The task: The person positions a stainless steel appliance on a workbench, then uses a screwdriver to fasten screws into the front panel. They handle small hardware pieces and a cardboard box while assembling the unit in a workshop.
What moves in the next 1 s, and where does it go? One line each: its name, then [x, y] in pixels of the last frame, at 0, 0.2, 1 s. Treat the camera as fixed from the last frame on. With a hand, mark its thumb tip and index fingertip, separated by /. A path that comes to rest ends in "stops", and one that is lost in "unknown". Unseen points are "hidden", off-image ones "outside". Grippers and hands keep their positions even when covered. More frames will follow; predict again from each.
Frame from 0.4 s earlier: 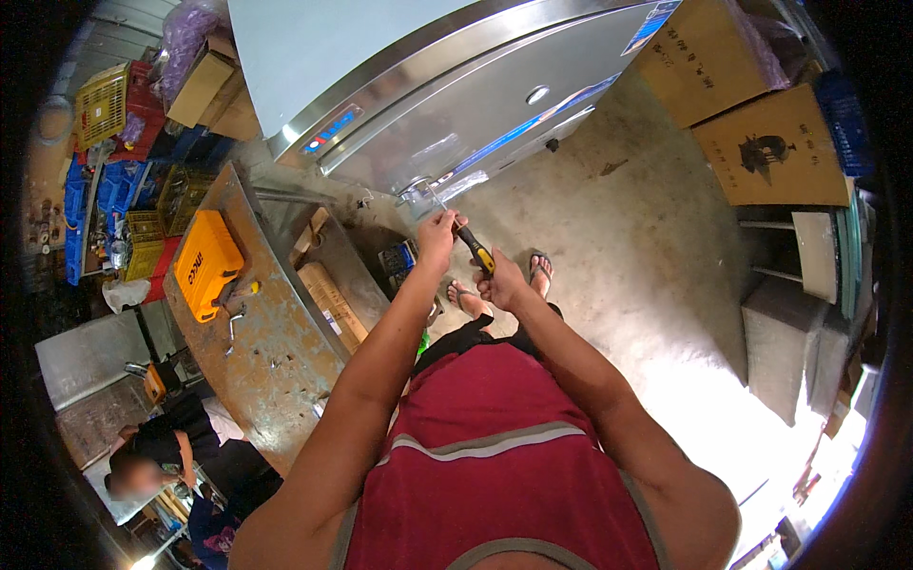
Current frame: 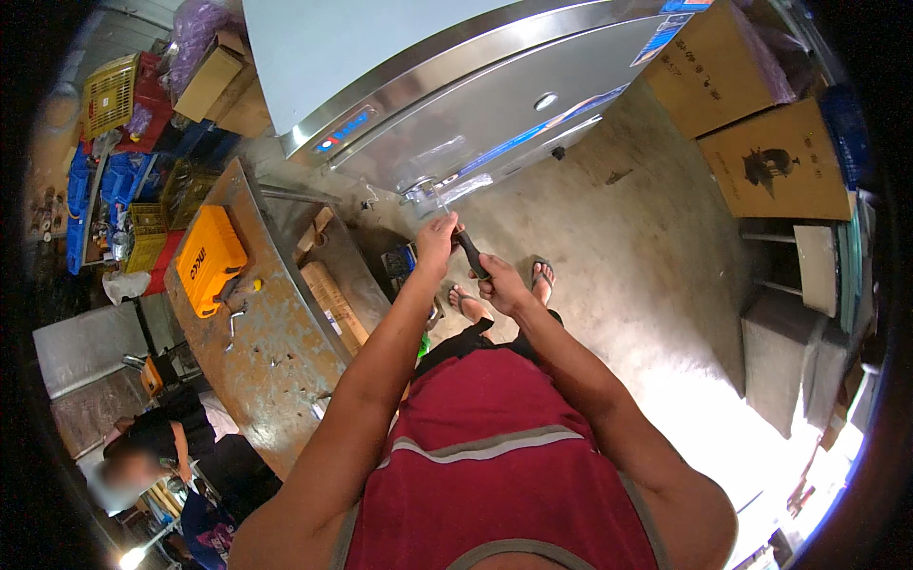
black and yellow screwdriver: [468, 248] [474, 244] [492, 251]
left hand: [453, 215]/[454, 222] [394, 203]/[375, 195] [425, 188]/[407, 185]
right hand: [482, 256]/[475, 263] [478, 256]/[485, 254] [493, 239]/[488, 260]

